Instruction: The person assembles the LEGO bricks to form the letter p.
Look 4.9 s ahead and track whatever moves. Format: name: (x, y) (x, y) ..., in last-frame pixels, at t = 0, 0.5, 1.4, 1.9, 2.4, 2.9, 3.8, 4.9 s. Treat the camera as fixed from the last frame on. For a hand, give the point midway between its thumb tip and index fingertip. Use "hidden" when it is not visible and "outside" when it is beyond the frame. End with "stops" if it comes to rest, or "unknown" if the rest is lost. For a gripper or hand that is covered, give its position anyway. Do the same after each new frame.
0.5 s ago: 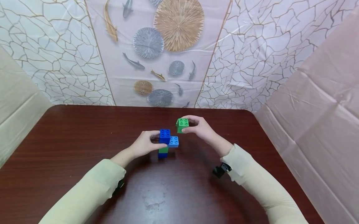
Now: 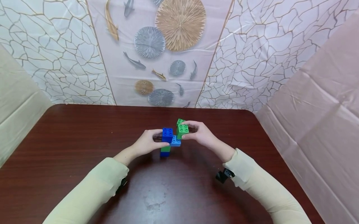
right hand: (184, 130) (184, 131) (184, 133) (184, 135) (182, 132) (181, 135) (194, 129) (191, 125)

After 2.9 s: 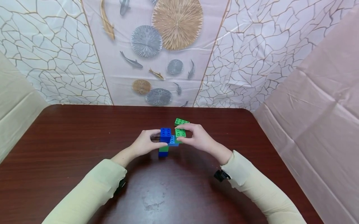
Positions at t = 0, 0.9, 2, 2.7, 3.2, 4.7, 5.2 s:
long flat green LEGO brick: (182, 122) (182, 122) (182, 123) (189, 121) (193, 117) (177, 131) (177, 131)
right hand: (179, 134) (192, 129) (189, 125) (194, 122) (196, 118) (180, 129) (179, 130)

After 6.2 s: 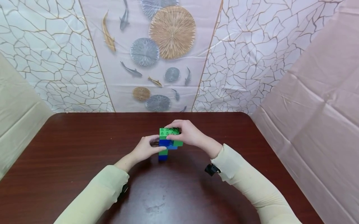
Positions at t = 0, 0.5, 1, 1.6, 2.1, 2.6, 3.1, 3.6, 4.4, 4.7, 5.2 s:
square green LEGO brick: (178, 143) (178, 144) (179, 142) (178, 143) (178, 143) (178, 143) (178, 142) (178, 141) (180, 130) (180, 131) (178, 133)
long flat green LEGO brick: (169, 133) (169, 133) (169, 133) (169, 133) (169, 133) (169, 133) (169, 133) (169, 133) (171, 121) (171, 123) (170, 126)
left hand: (171, 142) (170, 142) (170, 142) (170, 142) (171, 142) (170, 142) (171, 143) (164, 153) (169, 150) stops
right hand: (169, 133) (169, 134) (176, 132) (169, 132) (166, 133) (173, 132) (175, 132) (179, 132) (182, 121) (182, 124) (180, 127)

